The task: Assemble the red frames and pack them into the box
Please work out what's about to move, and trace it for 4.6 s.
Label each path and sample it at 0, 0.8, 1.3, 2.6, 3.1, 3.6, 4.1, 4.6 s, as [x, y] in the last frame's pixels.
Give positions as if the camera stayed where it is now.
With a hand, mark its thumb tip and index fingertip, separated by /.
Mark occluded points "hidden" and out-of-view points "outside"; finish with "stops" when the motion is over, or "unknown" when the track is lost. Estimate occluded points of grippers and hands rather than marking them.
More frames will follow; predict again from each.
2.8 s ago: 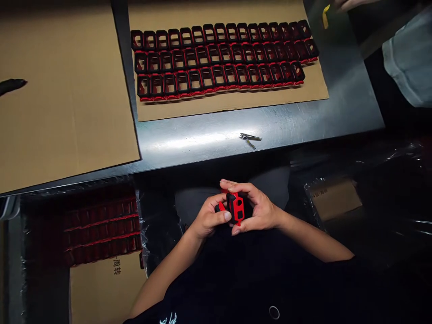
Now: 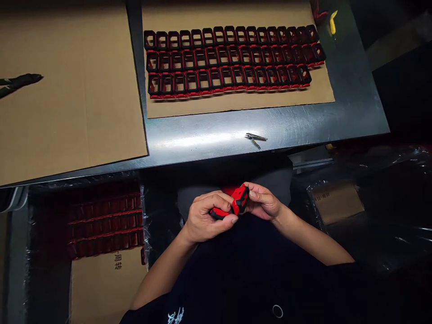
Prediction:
red and black plastic frame: [240, 198] [242, 193] [238, 194] [225, 205] [229, 203] [221, 204] [138, 259] [138, 259]
red and black plastic frame: [220, 212] [221, 205] [221, 203] [215, 215] [217, 213] [206, 218] [126, 266] [119, 256]
left hand: [239, 217]/[229, 217] [237, 205]/[229, 199] [235, 205]/[233, 196] [238, 223]/[215, 189] [240, 222]/[219, 187] [227, 227]/[199, 192] [129, 256]/[129, 258] [123, 230]/[130, 234]
right hand: [249, 193]/[241, 193] [254, 179]/[245, 190] [235, 207]/[241, 203] [236, 206]/[229, 202] [236, 207]/[231, 203] [226, 206]/[221, 203] [226, 188]/[227, 185] [220, 199]/[222, 194]

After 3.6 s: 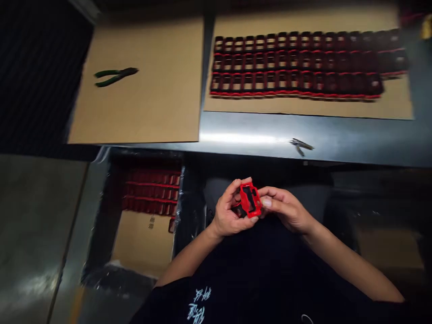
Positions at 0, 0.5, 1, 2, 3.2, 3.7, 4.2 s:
red and black plastic frame: [250, 200] [169, 224] stops
red and black plastic frame: [239, 207] [157, 227] [159, 216] [267, 194] [270, 204] [269, 202] [273, 204]
left hand: [255, 221]/[237, 181] [161, 220]/[160, 222] [166, 197]/[168, 202] [271, 169]/[269, 182] [265, 193]/[270, 184] [269, 216]/[266, 177] [264, 211]/[275, 180]
right hand: [261, 201]/[254, 198] [260, 186]/[260, 183] [252, 195]/[252, 191] [260, 216]/[262, 175] [263, 220]/[266, 188] [281, 224]/[272, 192] [280, 217]/[278, 205]

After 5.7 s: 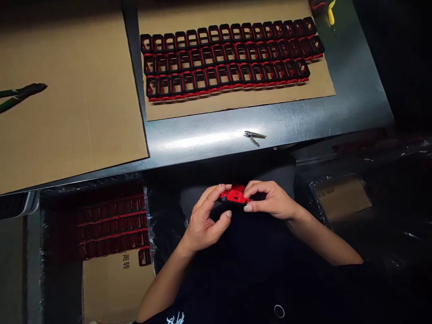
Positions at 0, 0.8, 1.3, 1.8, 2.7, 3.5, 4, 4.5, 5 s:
red and black plastic frame: [234, 197] [235, 201] [239, 200] [235, 195] [231, 207] [234, 210] [236, 213] stops
left hand: [228, 210]/[227, 185] [232, 212]/[230, 188] [235, 208]/[226, 193] [230, 207]/[222, 191] [246, 223]/[222, 194] [245, 221]/[229, 203] [246, 221]/[233, 203] [246, 222]/[236, 204] [247, 224]/[238, 205]
right hand: [243, 210]/[242, 202] [243, 197]/[237, 197] [249, 190]/[248, 202] [239, 205]/[237, 200] [238, 205]/[236, 203] [240, 206]/[234, 210] [239, 208]/[236, 211] stops

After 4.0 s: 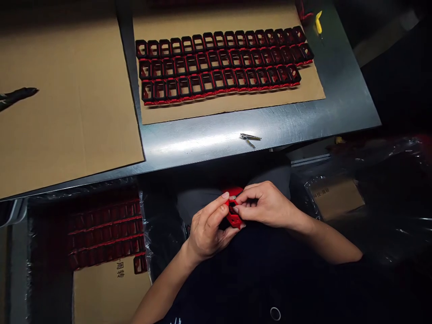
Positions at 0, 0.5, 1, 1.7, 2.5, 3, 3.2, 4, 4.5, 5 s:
red and black plastic frame: [233, 214] [235, 215] [234, 214] [230, 215] [223, 206] [223, 206] [222, 205] [200, 226] [133, 270] [132, 269]
left hand: [243, 222]/[229, 204] [244, 224]/[232, 206] [245, 225]/[234, 207] [243, 231]/[220, 200] [234, 231]/[214, 192] [232, 229]/[213, 192] [233, 228]/[211, 194] [192, 238]/[191, 218] [125, 264]/[122, 267] [187, 210]/[187, 197]
right hand: [236, 209]/[233, 212] [238, 208]/[233, 213] [239, 210]/[235, 214] [241, 210]/[233, 211] [236, 214]/[226, 209] [231, 226]/[224, 212] [229, 224]/[224, 210] [221, 225]/[204, 215] [229, 187]/[227, 179] [288, 93]/[291, 80]

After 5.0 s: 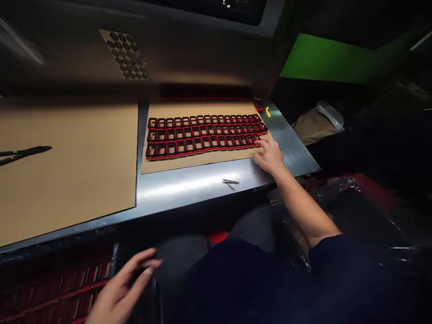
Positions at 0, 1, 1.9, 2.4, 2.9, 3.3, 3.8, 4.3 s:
red and black plastic frame: [259, 141] [213, 247] [216, 247] [218, 244] [214, 241] [212, 247] stops
red and black plastic frame: [252, 141] [203, 248] [202, 263] [206, 265] [203, 270] [205, 269] [205, 276] [206, 271]
left hand: [172, 260]/[173, 245] [211, 244]/[216, 237] [219, 262]/[216, 246] [213, 257]/[217, 245] [222, 268]/[208, 228] [225, 265]/[206, 230] [219, 264]/[193, 260] [232, 281]/[195, 238]
right hand: [255, 151]/[256, 143] [213, 282]/[205, 222] [215, 276]/[210, 234] [224, 261]/[222, 262] [223, 265]/[222, 266] [226, 262]/[222, 271] [218, 264]/[213, 250] [220, 252]/[214, 257]

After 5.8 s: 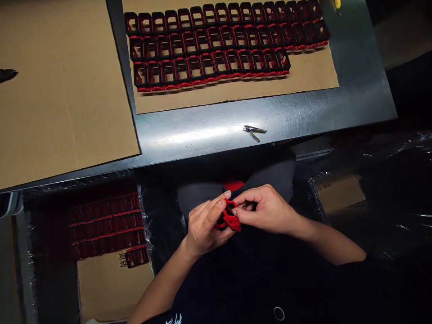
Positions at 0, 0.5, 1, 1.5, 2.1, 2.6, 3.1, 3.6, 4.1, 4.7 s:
red and black plastic frame: [231, 216] [233, 220] [231, 221] [232, 222] [234, 224] [228, 223] [227, 214] [225, 211] [223, 210] [148, 217]
red and black plastic frame: [221, 224] [223, 227] [220, 229] [221, 228] [224, 232] [217, 228] [216, 222] [217, 216] [219, 216] [144, 229]
left hand: [240, 220]/[227, 200] [239, 223]/[229, 204] [243, 226]/[228, 202] [242, 225]/[230, 202] [242, 227]/[232, 205] [243, 231]/[223, 197] [241, 231]/[221, 192] [239, 228]/[216, 189] [236, 231]/[218, 188] [160, 220]/[133, 206]
right hand: [234, 211]/[228, 213] [237, 216]/[229, 220] [239, 216]/[228, 222] [241, 217]/[230, 223] [241, 220]/[236, 229] [244, 219]/[230, 220] [241, 216]/[232, 207] [235, 230]/[226, 212] [231, 230]/[226, 207] [227, 211]/[224, 199]

